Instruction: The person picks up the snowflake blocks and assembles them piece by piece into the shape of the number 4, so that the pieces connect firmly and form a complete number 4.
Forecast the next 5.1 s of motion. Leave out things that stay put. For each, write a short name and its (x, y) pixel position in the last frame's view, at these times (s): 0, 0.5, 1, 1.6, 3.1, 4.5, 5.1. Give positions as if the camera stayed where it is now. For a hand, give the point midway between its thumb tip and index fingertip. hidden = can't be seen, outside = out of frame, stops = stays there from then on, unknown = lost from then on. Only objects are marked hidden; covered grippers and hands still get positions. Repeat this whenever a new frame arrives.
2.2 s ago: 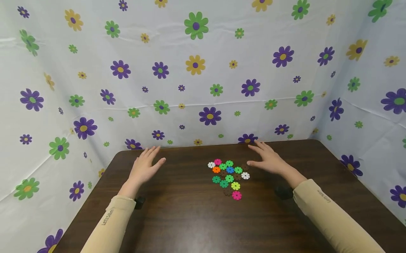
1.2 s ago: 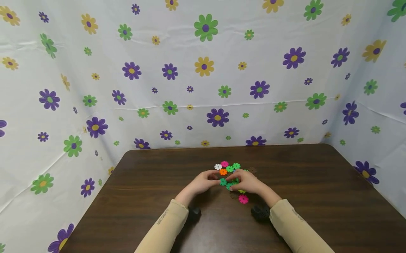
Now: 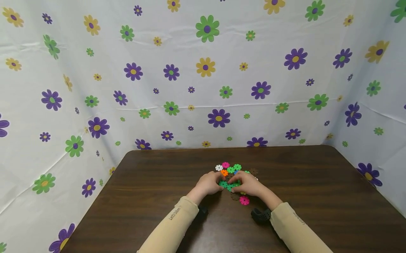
dark green snowflake block: (224, 184) (223, 185) (222, 185) (217, 169) (212, 161) (212, 161) (208, 164)
dark green snowflake block: (230, 188) (231, 187) (231, 187) (232, 181) (220, 158) (217, 161) (216, 161)
left hand: (223, 187) (223, 188) (222, 187) (217, 171) (212, 165) (213, 166) (217, 165)
right hand: (230, 189) (230, 189) (231, 188) (232, 181) (221, 157) (219, 160) (216, 163)

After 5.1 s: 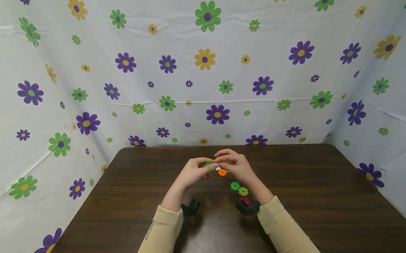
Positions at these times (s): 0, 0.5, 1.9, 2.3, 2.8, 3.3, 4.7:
orange snowflake block: (223, 172) (223, 172) (224, 169) (225, 156) (222, 155) (219, 157) (217, 159)
right hand: (216, 164) (220, 166) (225, 168) (226, 154) (223, 153) (221, 155) (219, 157)

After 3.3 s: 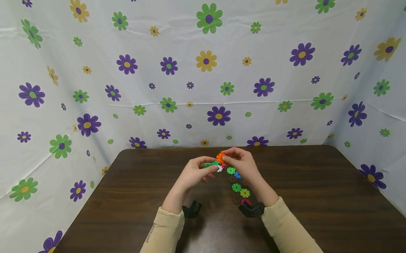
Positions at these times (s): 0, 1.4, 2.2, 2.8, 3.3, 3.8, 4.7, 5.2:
dark green snowflake block: (207, 165) (207, 166) (206, 166) (206, 166) (206, 166) (206, 167) (207, 169) (208, 175)
brown snowflake block: (232, 179) (232, 179) (232, 179) (232, 179) (231, 178) (233, 177) (232, 162) (231, 156)
right hand: (222, 156) (220, 158) (230, 159) (231, 178) (231, 180) (233, 180) (232, 162) (232, 156)

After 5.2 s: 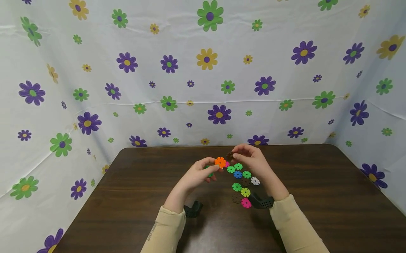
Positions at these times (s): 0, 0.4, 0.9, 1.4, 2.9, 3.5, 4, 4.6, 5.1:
brown snowflake block: (231, 155) (229, 157) (227, 156) (225, 156) (223, 160) stops
right hand: (233, 155) (231, 155) (229, 154) (228, 154) (225, 158) (232, 166) (235, 185) (236, 188) (237, 188)

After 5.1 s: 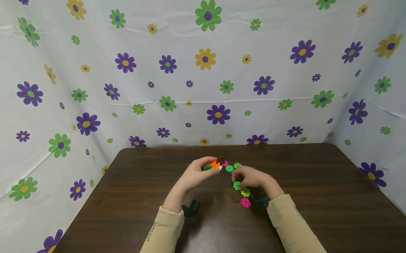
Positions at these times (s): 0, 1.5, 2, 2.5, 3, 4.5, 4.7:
dark green snowflake block: (206, 169) (207, 170) (207, 170) (206, 171) (206, 170) (204, 188) (203, 188)
dark green snowflake block: (209, 167) (211, 168) (211, 170) (209, 169) (209, 169) (209, 183) (208, 182)
orange snowflake block: (215, 164) (217, 167) (218, 168) (215, 169) (215, 168) (217, 177) (216, 177)
light green snowflake block: (237, 186) (232, 161) (231, 162) (227, 165) stops
right hand: (237, 187) (233, 161) (232, 162) (228, 165) (227, 164) (231, 162) (233, 164)

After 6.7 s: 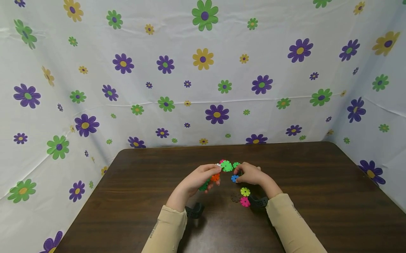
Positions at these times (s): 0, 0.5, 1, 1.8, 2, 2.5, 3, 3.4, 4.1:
blue snowflake block: (235, 179) (235, 179) (236, 180) (234, 159) (233, 159) (229, 161) (228, 162) (228, 162) (232, 164)
right hand: (236, 180) (236, 181) (236, 178) (235, 158) (234, 158) (231, 160) (231, 161) (230, 162) (231, 167)

